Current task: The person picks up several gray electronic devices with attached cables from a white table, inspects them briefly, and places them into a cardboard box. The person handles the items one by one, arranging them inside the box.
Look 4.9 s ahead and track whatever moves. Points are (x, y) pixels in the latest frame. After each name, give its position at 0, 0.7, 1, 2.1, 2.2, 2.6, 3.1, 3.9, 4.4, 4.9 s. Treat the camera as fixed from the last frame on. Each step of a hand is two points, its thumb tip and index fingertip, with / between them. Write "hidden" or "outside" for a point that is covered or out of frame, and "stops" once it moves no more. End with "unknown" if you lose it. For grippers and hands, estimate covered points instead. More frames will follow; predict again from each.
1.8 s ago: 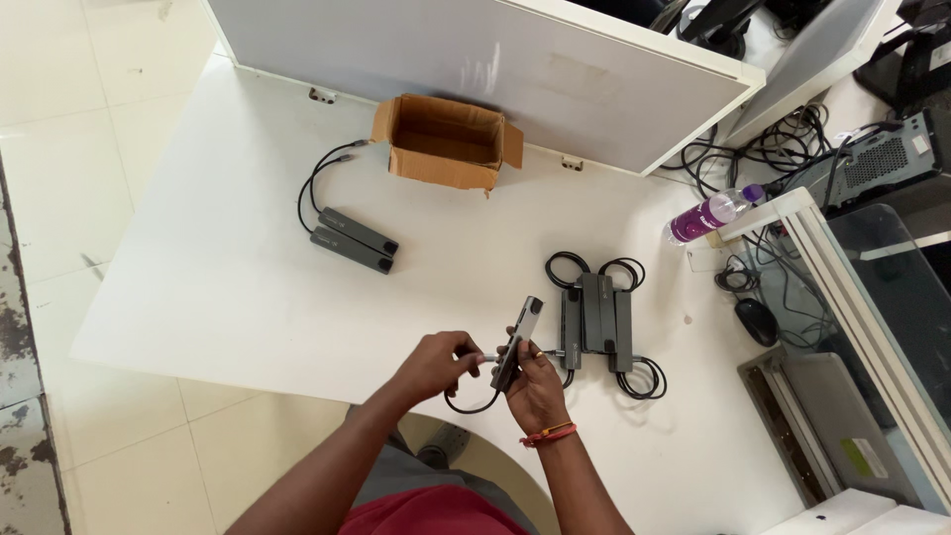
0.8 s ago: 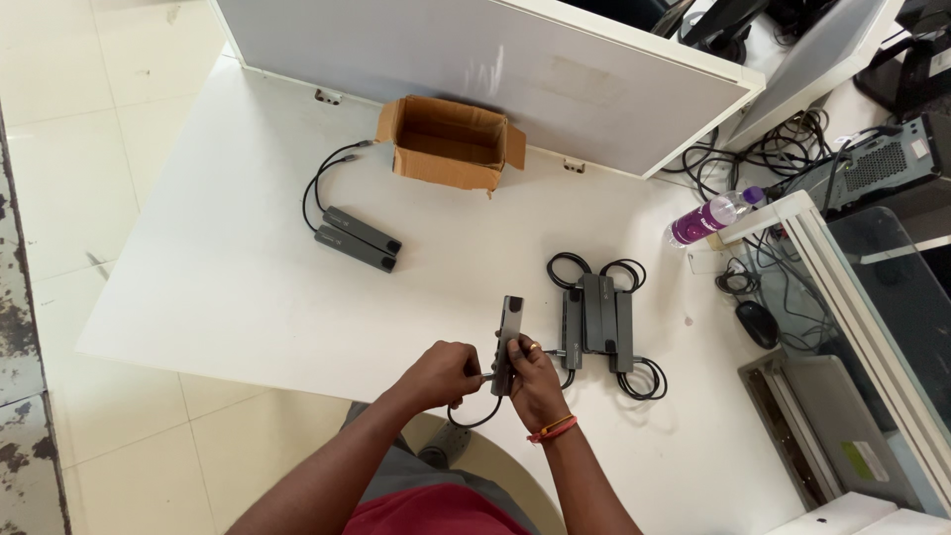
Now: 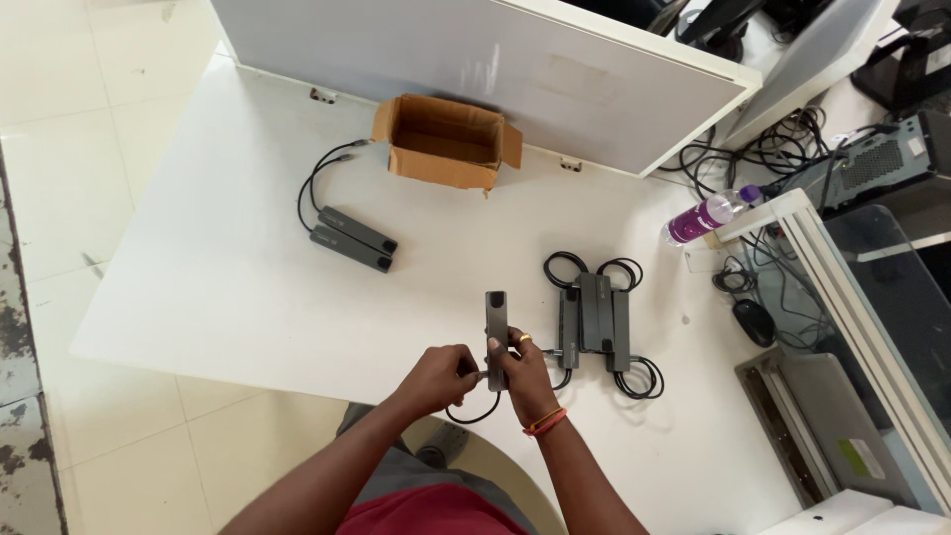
gray USB hub with cable: (496, 340) (506, 349) (520, 355) (513, 327) (519, 328) (554, 335) (571, 324) stops
left hand: (479, 376)/(471, 375) (465, 349)/(462, 327) (486, 339)/(485, 327) (524, 345)/(509, 343) (524, 344)/(512, 344) (548, 354)/(535, 336) (564, 343)/(552, 330) (561, 336)/(551, 322) (546, 339)/(552, 318) (528, 333)/(531, 314)
right hand: (493, 343)/(490, 334) (522, 370)/(520, 353) (537, 363)/(530, 346) (528, 382)/(514, 378) (531, 385)/(519, 381) (550, 393)/(548, 387) (565, 376)/(564, 376) stops

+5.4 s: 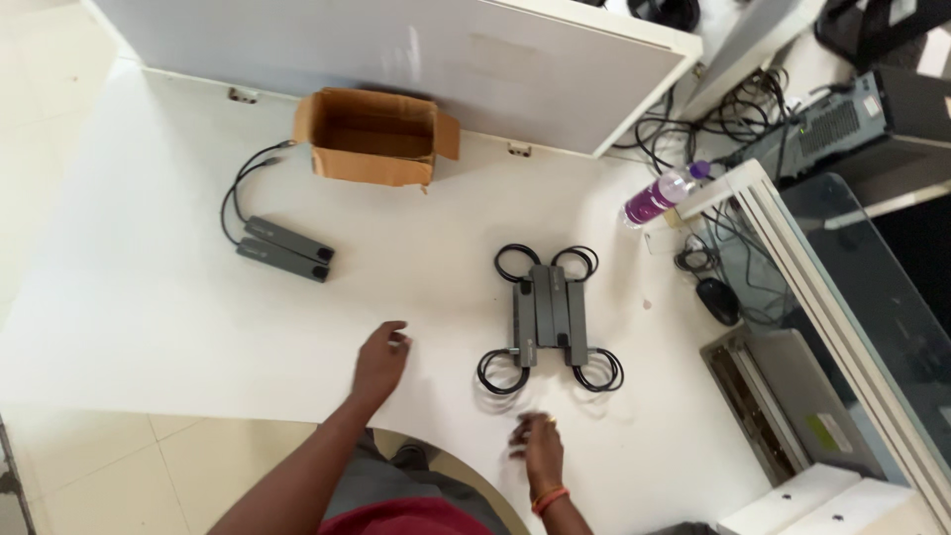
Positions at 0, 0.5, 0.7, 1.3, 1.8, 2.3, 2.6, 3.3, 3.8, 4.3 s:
gray USB hub with cable: (284, 260) (284, 260) (284, 260) (284, 260) (288, 263) (278, 275) (277, 285) (277, 334) (264, 347) (317, 348)
left hand: (407, 341)/(403, 325) (330, 351)/(329, 337) (312, 347)/(312, 334) (255, 273)/(239, 262) (247, 237)/(238, 246) (228, 261)/(223, 262) (215, 279)/(207, 271) (206, 303)/(203, 300) (182, 342)/(181, 339) (240, 369)/(232, 356)
right hand: (541, 413)/(518, 418) (422, 397)/(420, 398) (403, 372)/(403, 372) (330, 298)/(336, 288) (330, 284)/(345, 281) (321, 285)/(345, 278) (312, 297)/(347, 281) (325, 345)/(338, 339) (313, 343)/(325, 335) (355, 333)/(365, 315)

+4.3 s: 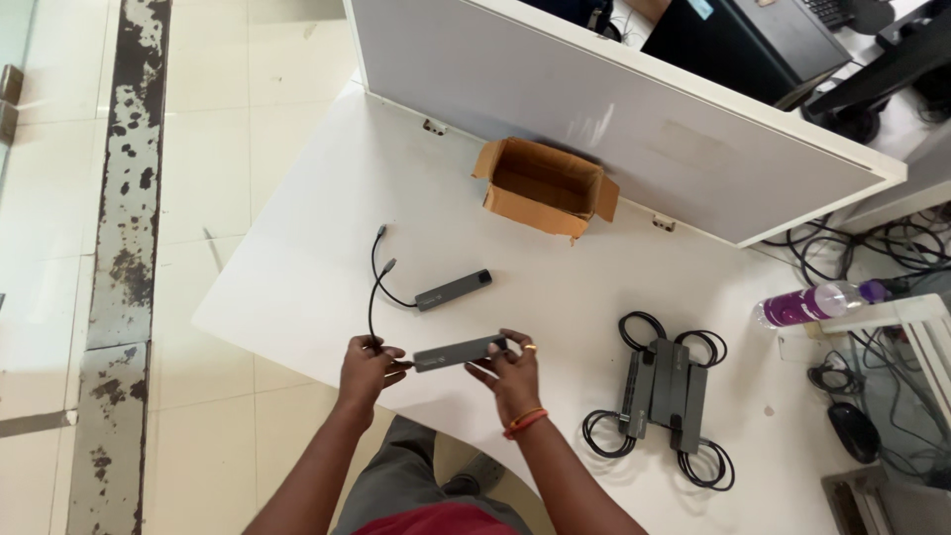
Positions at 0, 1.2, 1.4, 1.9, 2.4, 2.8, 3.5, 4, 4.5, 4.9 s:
gray USB hub with cable: (459, 352) (545, 403) (547, 397) (564, 378) (563, 379) (581, 374) (580, 373) (575, 373) (572, 378) (570, 391)
left hand: (388, 352)/(381, 339) (456, 352)/(462, 346) (464, 345)/(473, 347) (490, 354)/(498, 353) (511, 365)/(508, 373) (530, 371)/(523, 376) (538, 390)/(525, 394) (538, 393)/(525, 397) (537, 394)/(529, 398) (556, 426)/(542, 422)
right hand: (492, 347)/(501, 333) (525, 419)/(543, 393) (526, 418)/(548, 388) (549, 399)/(565, 366) (548, 404)/(562, 369) (562, 396)/(568, 375) (564, 397)/(567, 375) (560, 400)/(566, 372) (557, 405)/(563, 378) (581, 414)/(572, 390)

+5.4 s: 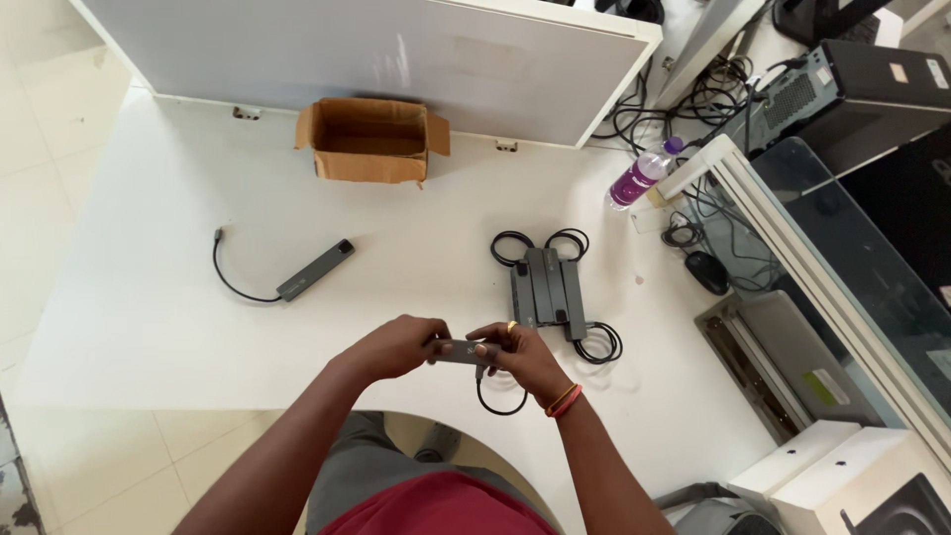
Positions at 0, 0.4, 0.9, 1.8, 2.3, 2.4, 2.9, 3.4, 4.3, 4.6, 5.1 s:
gray USB hub with cable: (458, 351) (446, 317) (462, 321) (496, 313) (561, 285) (561, 284) (555, 280) stops
gray USB hub with cable: (316, 269) (316, 269) (316, 269) (316, 269) (316, 269) (316, 269) (316, 269) (316, 269) (341, 275) (410, 311) (443, 325)
left hand: (444, 343)/(441, 346) (431, 324)/(435, 335) (463, 333)/(459, 331) (484, 326)/(482, 327) (413, 379)/(401, 318) (408, 393)/(400, 321) (407, 397)/(400, 321) (405, 386)/(397, 323) (325, 301)/(318, 293) (393, 342)/(385, 323) (378, 338)/(357, 316)
right hand: (475, 349)/(468, 341) (542, 325)/(513, 329) (464, 364)/(475, 346) (495, 342)/(510, 332) (554, 312)/(573, 307) (553, 309)/(571, 305) (548, 302)/(565, 301) (546, 299)/(571, 294) (421, 360)/(418, 364) (421, 336)/(412, 337) (434, 344)/(432, 342)

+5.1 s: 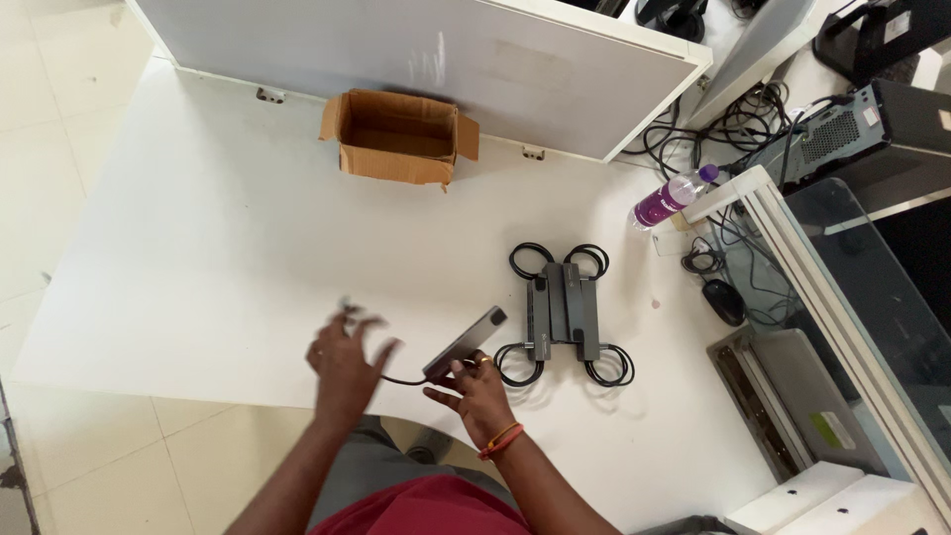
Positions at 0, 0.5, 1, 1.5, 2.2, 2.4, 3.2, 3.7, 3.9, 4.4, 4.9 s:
gray USB hub with cable: (465, 342) (468, 354) (471, 348) (472, 346) (460, 344) (453, 352) (465, 345) (504, 342) (510, 341) (563, 312) (561, 305)
left hand: (395, 348)/(376, 323) (384, 329)/(392, 315) (435, 371)/(424, 370) (445, 377)/(439, 372) (448, 382)/(442, 367) (426, 320)/(436, 318) (469, 352)/(464, 340) (506, 352)/(492, 348) (513, 351)/(500, 348) (433, 356)/(420, 328) (402, 385)/(392, 325)
right hand: (453, 360)/(451, 357) (456, 378)/(456, 364) (466, 373)/(463, 359) (468, 371)/(465, 355) (469, 370)/(463, 349) (487, 371)/(473, 352) (488, 373)/(492, 346) (494, 369)/(508, 350) (506, 360)/(518, 350) (552, 332)/(574, 326) (548, 321)/(566, 321)

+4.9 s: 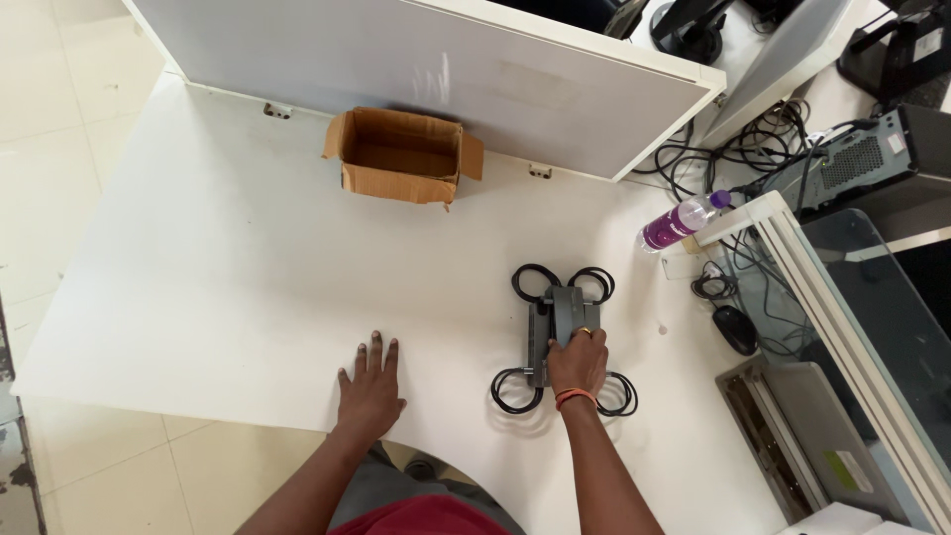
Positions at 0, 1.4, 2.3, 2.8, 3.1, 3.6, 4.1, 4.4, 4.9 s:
open brown cardboard box: (401, 153) (401, 153) (397, 149) (403, 164) (401, 234) (440, 290) (443, 313) (442, 311) (443, 292)
left hand: (400, 403)/(391, 342) (393, 343)/(390, 326) (410, 186)/(402, 187) (390, 203)/(405, 196) (431, 277)/(427, 271) (398, 304)/(397, 269) (411, 337)/(401, 296) (414, 336)/(407, 295) (411, 313)/(412, 278)
right hand: (551, 342)/(569, 342) (494, 302)/(485, 293) (442, 295)/(450, 307) (450, 306)/(451, 332) (449, 322)/(461, 356) (457, 347)/(479, 322) (475, 354)/(479, 332) (477, 354)/(482, 331) (469, 343)/(476, 327)

